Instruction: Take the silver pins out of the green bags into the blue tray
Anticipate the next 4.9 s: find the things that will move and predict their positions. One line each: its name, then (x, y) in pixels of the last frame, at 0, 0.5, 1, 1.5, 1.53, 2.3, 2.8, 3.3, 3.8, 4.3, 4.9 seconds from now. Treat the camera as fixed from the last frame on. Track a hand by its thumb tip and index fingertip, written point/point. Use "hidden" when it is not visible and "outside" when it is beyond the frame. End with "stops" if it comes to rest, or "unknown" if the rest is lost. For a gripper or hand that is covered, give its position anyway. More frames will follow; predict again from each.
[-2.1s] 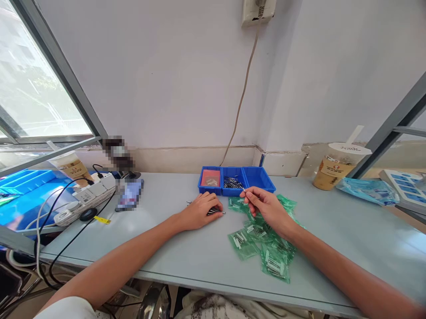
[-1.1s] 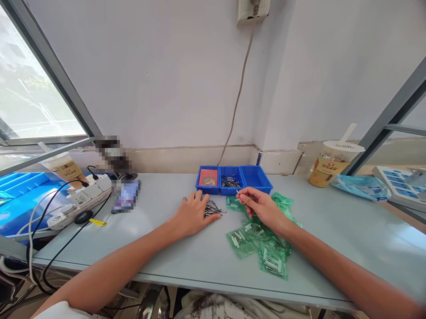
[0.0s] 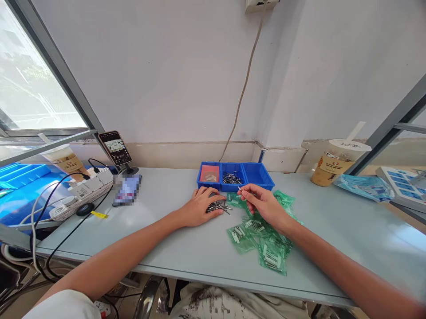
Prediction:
left hand: (224, 212)/(227, 201) (223, 212)/(222, 204) (223, 211)/(219, 206) (224, 211)/(226, 204) (224, 211)/(226, 205) (223, 212)/(221, 210) stops

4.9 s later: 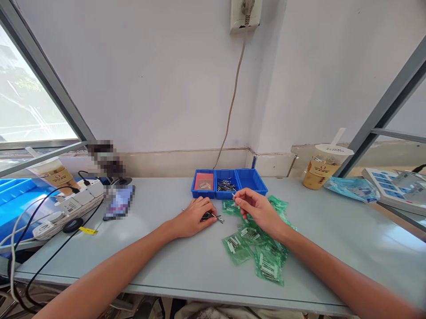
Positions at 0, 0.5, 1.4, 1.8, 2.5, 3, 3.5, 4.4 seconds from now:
single silver pin: (234, 197) (235, 198) (234, 199) (238, 191) (234, 194) (240, 193) (222, 216) (223, 219)
right hand: (235, 198)/(235, 201) (239, 198)/(239, 200) (235, 200)/(239, 201) (240, 193)/(237, 200) (237, 196)/(239, 203) (239, 189)/(241, 199) (226, 222)/(227, 222) (228, 217)/(230, 223)

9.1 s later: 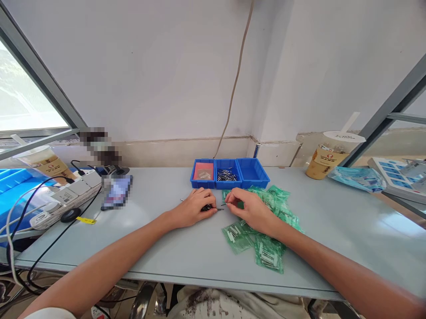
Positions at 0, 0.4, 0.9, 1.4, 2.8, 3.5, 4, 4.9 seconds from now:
single silver pin: (224, 205) (222, 208) (222, 210) (224, 203) (232, 190) stops
right hand: (230, 204)/(232, 206) (229, 208)/(230, 211) (228, 208)/(229, 213) (232, 204)/(237, 207) (234, 188)/(234, 193) stops

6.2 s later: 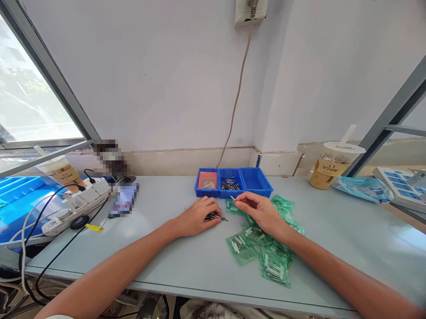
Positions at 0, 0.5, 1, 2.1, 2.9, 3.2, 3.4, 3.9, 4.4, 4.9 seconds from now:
single silver pin: (233, 198) (233, 198) (235, 196) (236, 193) (237, 193) (238, 191) stops
right hand: (236, 201)/(236, 205) (236, 200)/(236, 206) (238, 198)/(236, 204) (239, 196)/(237, 199) (239, 196)/(237, 199) (240, 195)/(238, 198) (241, 195)/(238, 198) (240, 194)/(239, 198) (240, 196)/(238, 197) (241, 195)/(243, 197)

